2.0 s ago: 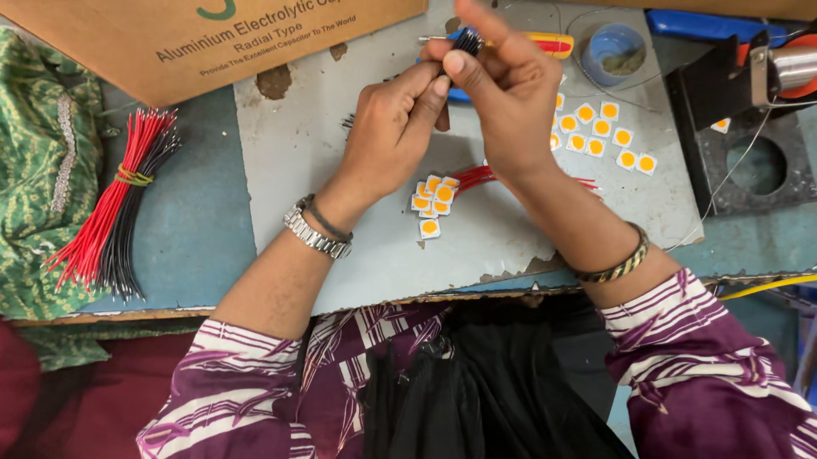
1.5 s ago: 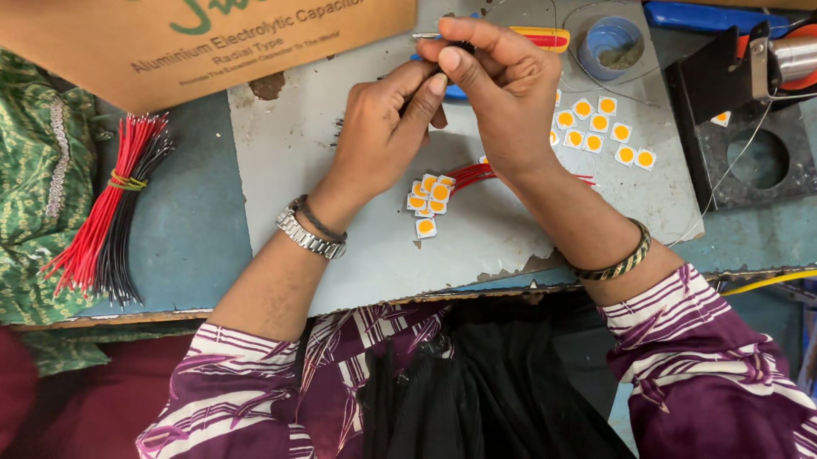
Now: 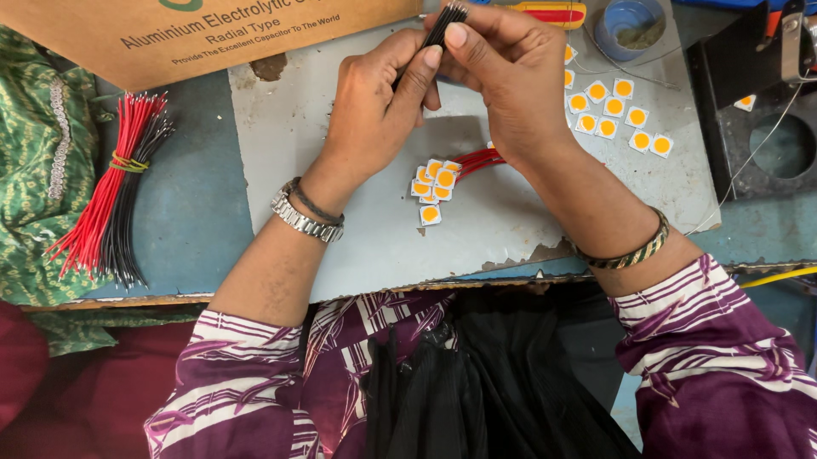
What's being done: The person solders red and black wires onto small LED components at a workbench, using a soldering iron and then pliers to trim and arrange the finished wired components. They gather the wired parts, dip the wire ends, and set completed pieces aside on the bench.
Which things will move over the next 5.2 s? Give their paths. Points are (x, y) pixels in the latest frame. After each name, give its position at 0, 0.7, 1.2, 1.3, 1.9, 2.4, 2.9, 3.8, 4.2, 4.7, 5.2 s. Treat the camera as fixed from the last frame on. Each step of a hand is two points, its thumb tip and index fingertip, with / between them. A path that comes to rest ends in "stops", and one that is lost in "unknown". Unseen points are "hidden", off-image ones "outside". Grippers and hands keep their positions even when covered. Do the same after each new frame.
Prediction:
bunch of black wires: (419, 54) (416, 62) (417, 69) (419, 68) (412, 66) (401, 68) (410, 66) (423, 65) (424, 65) (425, 68) (439, 32)
left hand: (436, 52)/(448, 48) (436, 59)/(443, 62) (449, 55)/(440, 70) (451, 54)/(443, 67) (439, 56)/(443, 59) (424, 63)/(432, 75) (419, 64)/(417, 67) (433, 75)/(438, 93) (433, 77)/(433, 102) (440, 77)/(443, 103) (445, 40)/(444, 77)
right hand: (454, 31)/(441, 17) (451, 35)/(439, 16) (464, 30)/(436, 27) (465, 30)/(437, 24) (455, 33)/(426, 25) (434, 42)/(401, 37) (437, 34)/(413, 33) (437, 31)/(427, 28) (436, 37)/(426, 34) (439, 33)/(428, 18) outside

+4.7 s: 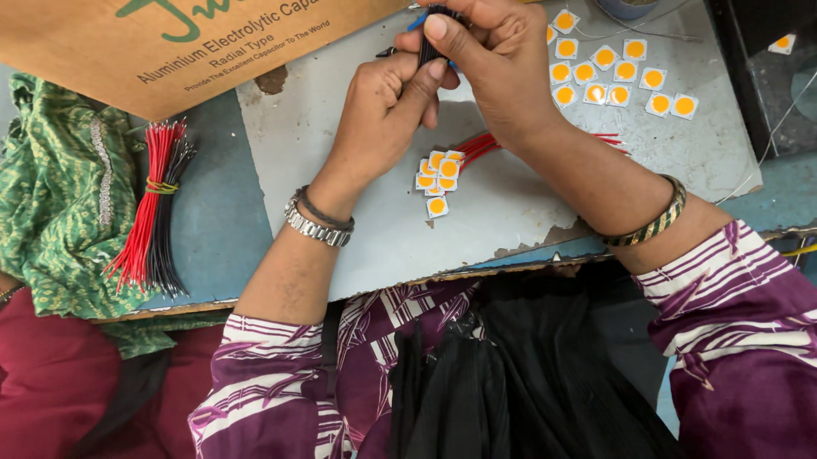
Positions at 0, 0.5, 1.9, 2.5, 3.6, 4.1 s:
bunch of black wires: (425, 57) (436, 18) (440, 40) (457, 51) (442, 54) (441, 55)
small blue cup of flux paste: (631, 4) (631, 4) hidden (518, 6) (486, 20) (491, 20)
left hand: (441, 65)/(449, 91) (442, 27)/(447, 63) (451, 48)/(453, 83) (460, 50)/(458, 103) (441, 42)/(450, 95) (439, 41)/(447, 95)
right hand: (434, 21)/(423, 6) outside outside (552, 42)/outside (525, 45)/outside (532, 45)/outside

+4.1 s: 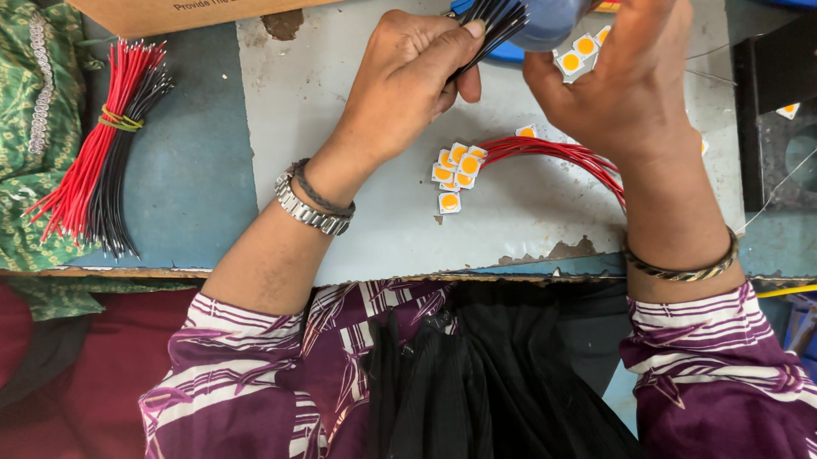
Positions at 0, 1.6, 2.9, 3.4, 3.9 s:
bunch of black wires: (470, 42) (439, 42) (423, 39) stops
small blue cup of flux paste: (546, 17) (539, 22) hidden hidden (531, 22)
left hand: (473, 26)/(466, 87) (459, 24)/(446, 71) (451, 10)/(424, 54) (446, 14)/(409, 53) (448, 16)/(412, 54)

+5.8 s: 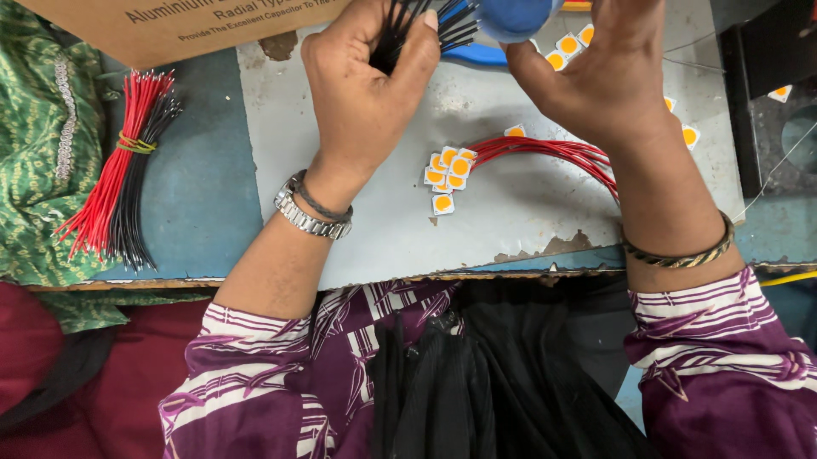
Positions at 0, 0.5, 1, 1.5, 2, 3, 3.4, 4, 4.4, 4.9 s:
bunch of black wires: (392, 47) (390, 46) (389, 48) (392, 39) (392, 42) (388, 44) (384, 41) (388, 31) (381, 35) (375, 38)
small blue cup of flux paste: (513, 13) (505, 23) (497, 30) (520, 5) (505, 17) (507, 15) (513, 10) (508, 9) (483, 31) (474, 41)
left hand: (428, 17)/(393, 55) (426, 14)/(394, 54) (427, 12)/(401, 50) (433, 9)/(403, 35) (422, 21)/(402, 34) (418, 24)/(390, 50) (430, 5)/(403, 38) (433, 4)/(416, 12) (429, 7)/(408, 37) (422, 6)/(397, 53)
right hand: (526, 48)/outside (512, 47)/outside (504, 58)/outside (531, 36)/outside (504, 39)/outside (516, 44)/outside (530, 43)/outside (519, 45)/outside (494, 75)/(497, 7) (495, 84)/(493, 6)

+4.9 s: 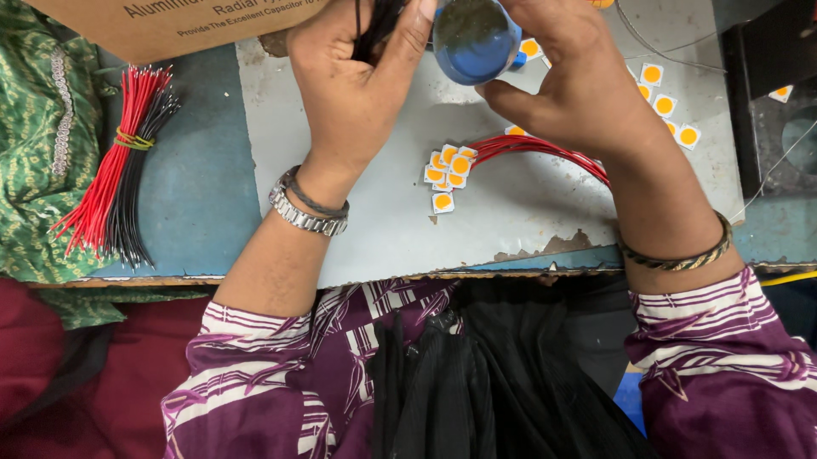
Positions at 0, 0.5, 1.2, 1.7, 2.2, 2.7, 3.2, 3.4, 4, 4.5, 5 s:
bunch of black wires: (375, 36) (377, 35) (400, 39) (402, 47) (416, 55) (418, 59) (410, 47) (392, 40) (400, 45) (410, 48) (410, 48)
small blue cup of flux paste: (475, 40) (493, 25) (495, 23) (495, 28) (486, 40) (481, 43) (489, 34) (490, 26) (486, 31) (483, 38) (483, 37)
left hand: (422, 3)/(397, 50) (427, 9)/(418, 30) (435, 25)/(418, 27) (439, 34)/(426, 37) (452, 49)/(435, 44) (455, 51)/(437, 44) (445, 34)/(426, 37) (432, 21)/(416, 39) (433, 32)/(415, 46) (445, 38)/(423, 41) (442, 39)/(424, 44)
right hand: (495, 82)/(494, 4) (505, 67)/(522, 2) (498, 65)/(530, 8) (493, 69)/(533, 1) (487, 83)/(531, 5) (481, 88)/(527, 12) (486, 82)/(516, 9) (490, 76)/(513, 10) (484, 80)/(515, 7) (477, 87)/(516, 1) (480, 87)/outside

